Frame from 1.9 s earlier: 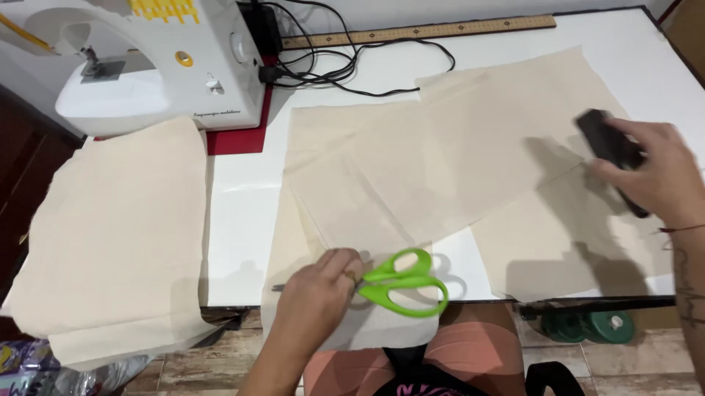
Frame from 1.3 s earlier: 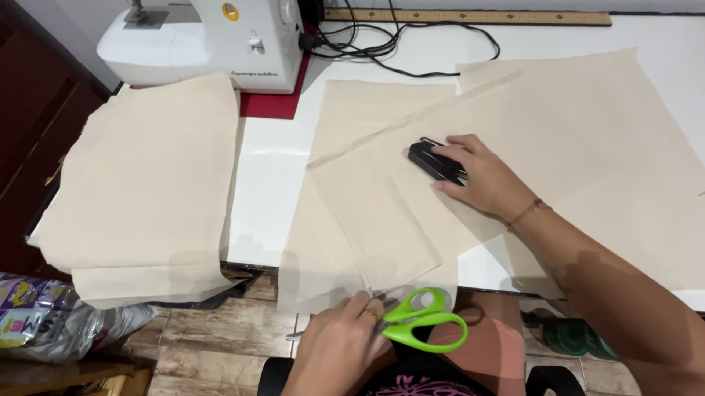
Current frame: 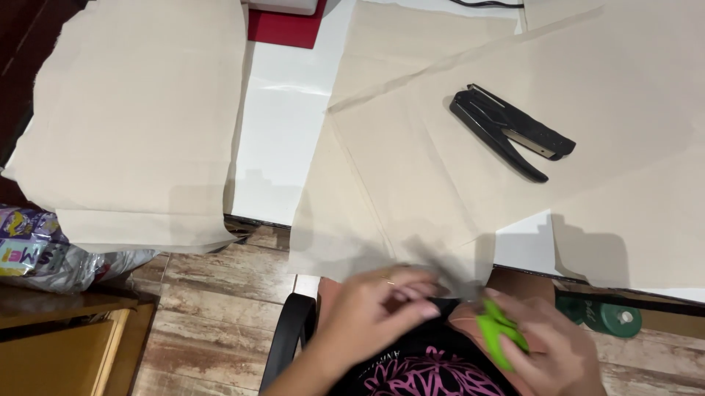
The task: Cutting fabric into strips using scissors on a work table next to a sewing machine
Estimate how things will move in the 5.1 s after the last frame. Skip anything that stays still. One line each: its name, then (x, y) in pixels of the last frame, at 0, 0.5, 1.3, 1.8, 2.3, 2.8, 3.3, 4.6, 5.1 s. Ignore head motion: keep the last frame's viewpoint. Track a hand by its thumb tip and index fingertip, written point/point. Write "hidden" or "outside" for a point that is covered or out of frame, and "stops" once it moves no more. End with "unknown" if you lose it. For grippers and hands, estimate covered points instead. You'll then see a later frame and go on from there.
green-handled scissors: (490, 319) (427, 348) (464, 360) (442, 347) (408, 310) (412, 314) (412, 317) (400, 269) (394, 250)
left hand: (437, 308)/(441, 281) (449, 365)/(446, 357) (381, 244)/(387, 244) (381, 236)/(381, 241) (380, 241)/(381, 247) (378, 241)/(379, 246) (378, 243)/(380, 246) (374, 243)/(382, 246) (372, 245)/(382, 249)
right hand: (498, 334)/(493, 296) (473, 388)/(448, 368) (488, 354)/(447, 366) (448, 370)/(415, 353) (413, 343)/(396, 305) (410, 346)/(396, 311) (410, 353)/(396, 315) (398, 302)/(388, 268) (390, 276)/(378, 265)

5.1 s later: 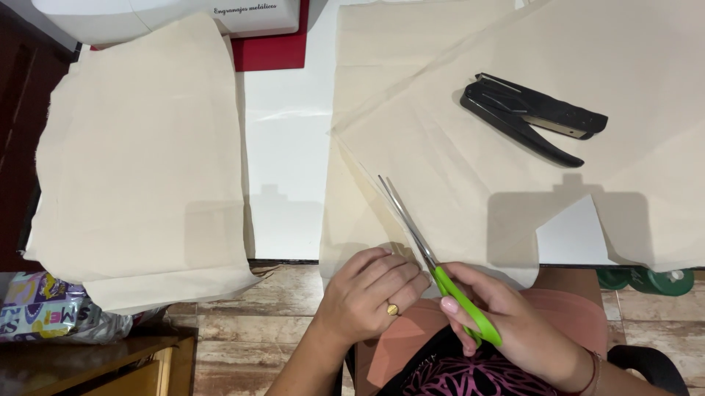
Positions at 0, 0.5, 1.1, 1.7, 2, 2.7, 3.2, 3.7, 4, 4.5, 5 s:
green-handled scissors: (436, 271) (431, 264) (422, 236) (410, 209) (405, 207) (394, 193) (390, 191) (386, 189) (378, 176) (376, 173) (482, 221)
cream fabric piece: (520, 134) (520, 134) (524, 132) (527, 129) (526, 131) (530, 134) (529, 134) (529, 134) (530, 133) (531, 132) (531, 121)
left hand: (415, 276)/(427, 278) (415, 276)/(426, 278) (427, 280)/(428, 280) (426, 280)/(431, 281) (430, 283)/(429, 283) (430, 293)/(433, 292) (429, 296)/(434, 298) (425, 298)/(435, 298) (425, 303)/(437, 298) (427, 298)/(441, 300) (436, 342)/(433, 350)
right hand: (438, 302)/(422, 289) (433, 295)/(414, 278) (423, 264)/(408, 259) (409, 237)/(405, 244) (406, 233)/(400, 239) (393, 214)/(379, 214) (386, 211)/(380, 218) (383, 212)/(383, 222) (375, 192)/(365, 196) (372, 193)/(372, 201) (500, 265)/(468, 210)

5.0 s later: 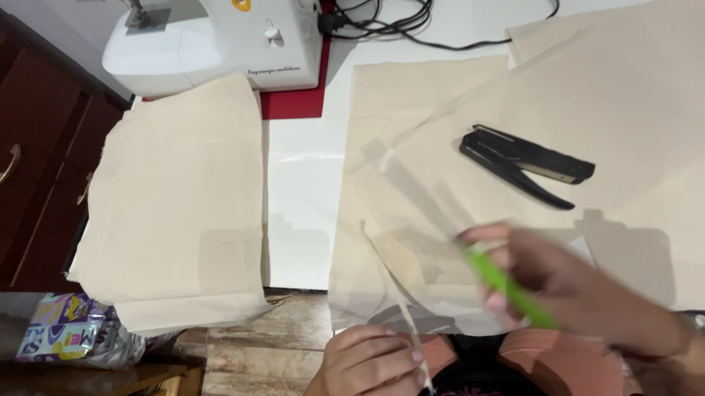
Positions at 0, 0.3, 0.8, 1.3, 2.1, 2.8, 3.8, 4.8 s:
green-handled scissors: (474, 255) (535, 232) (538, 226) (538, 226) (538, 226) (538, 226) (604, 185) outside
black stapler: (525, 163) (525, 163) (525, 163) (525, 163) (511, 148) outside stops
cream fabric piece: (523, 171) (523, 171) (523, 171) (523, 171) (530, 154) (530, 158) (193, 202) (186, 241)
thin cream fabric strip: (401, 303) (529, 351) outside outside outside outside hidden hidden
left hand: (428, 369)/(425, 377) (497, 389)/outside outside outside (452, 117)/(444, 105) (469, 95)/(458, 97) (98, 237)/(114, 245) (449, 394)/(445, 392)
right hand: (488, 297)/(459, 245) (572, 263)/(545, 219) outside outside (514, 183)/(513, 127) (628, 184)/(637, 144) (579, 190)/(567, 158) outside

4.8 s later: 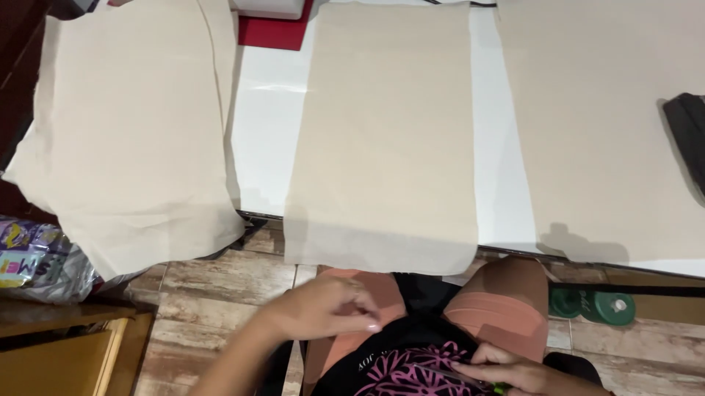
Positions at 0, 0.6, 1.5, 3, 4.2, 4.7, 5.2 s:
green-handled scissors: (496, 385) (588, 205) (693, 48) (577, 95) (332, 342) (363, 326) (417, 318)
black stapler: (689, 137) (689, 137) (689, 137) (553, 130) (515, 133) stops
cream fabric piece: (386, 137) (394, 181) (478, 138) (510, 171) (518, 176) stops
left hand: (379, 325)/(378, 328) (397, 304)/(391, 298) (358, 253)/(360, 270) (390, 282)/(393, 291) (426, 341)/(443, 301) (409, 316)/(420, 309) (455, 357)/(436, 255)
right hand: (485, 388)/(450, 363) (558, 194)/(536, 185) (657, 55)/(679, 60) (564, 136)/(569, 107) (422, 333)/(381, 312) (458, 298)/(439, 318) (445, 333)/(429, 296)

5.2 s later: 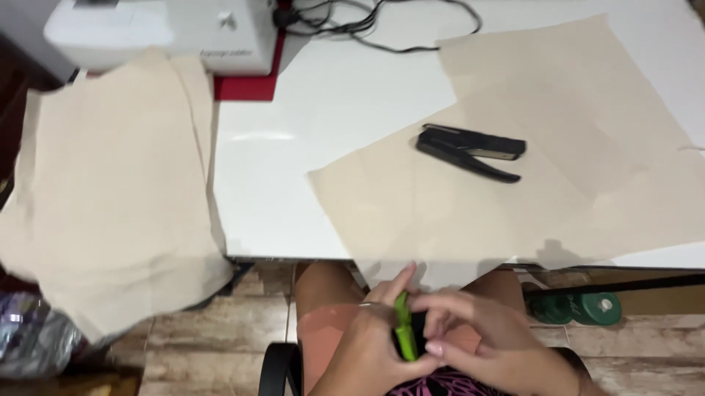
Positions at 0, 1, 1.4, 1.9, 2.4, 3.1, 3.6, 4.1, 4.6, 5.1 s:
green-handled scissors: (404, 328) (454, 370) (432, 367) (424, 364) (426, 364) (428, 364) (453, 389) (464, 373) (413, 331) (413, 329)
left hand: (442, 360)/(413, 265) (396, 319)/(400, 323) (393, 317)/(394, 323) (394, 319)/(392, 328) (393, 319)/(391, 328) (394, 318)/(393, 326) (374, 282)/(384, 294) (385, 308)/(385, 318) (393, 314)/(389, 323) (392, 316)/(390, 325)
right hand: (430, 337)/(412, 305) outside/(436, 367) outside/(415, 361) (426, 395)/(408, 360) (427, 395)/(410, 364) outside/(412, 365) outside/(432, 390) outside/(459, 367) (421, 361)/(396, 339) (415, 358)/(398, 338)

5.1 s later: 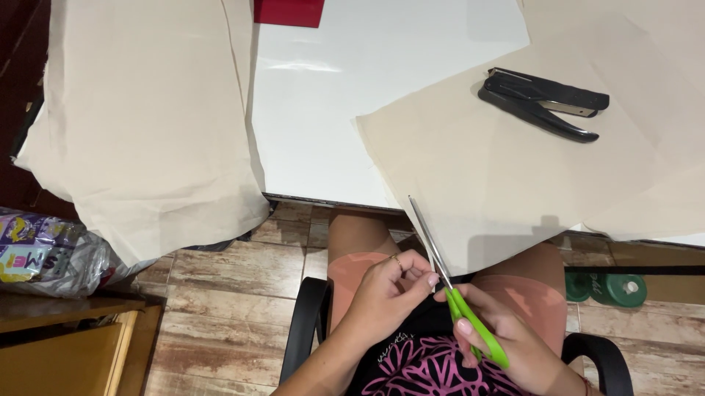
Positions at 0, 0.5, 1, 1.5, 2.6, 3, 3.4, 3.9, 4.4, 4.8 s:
green-handled scissors: (453, 291) (449, 287) (436, 261) (435, 258) (420, 221) (415, 200) (411, 199) (400, 173) (397, 168) (388, 149)
cream fabric piece: (529, 141) (530, 140) (533, 140) (532, 139) (537, 135) stops
left hand: (436, 276)/(431, 285) (432, 279)/(428, 288) (431, 281)/(430, 287) (430, 283)/(427, 290) (428, 284)/(425, 290) (430, 288)/(427, 295) (431, 294)/(427, 300) (430, 292)/(426, 300) (432, 293)/(429, 299) (427, 290)/(423, 297)
right hand: (455, 321)/(435, 299) (448, 319)/(431, 296) (434, 288)/(428, 292) (431, 286)/(416, 276) (419, 244)/(400, 234) (412, 213)/(397, 224) (407, 217)/(393, 222) (396, 181)/(381, 190) (390, 179)/(381, 194) (380, 160)/(385, 183)

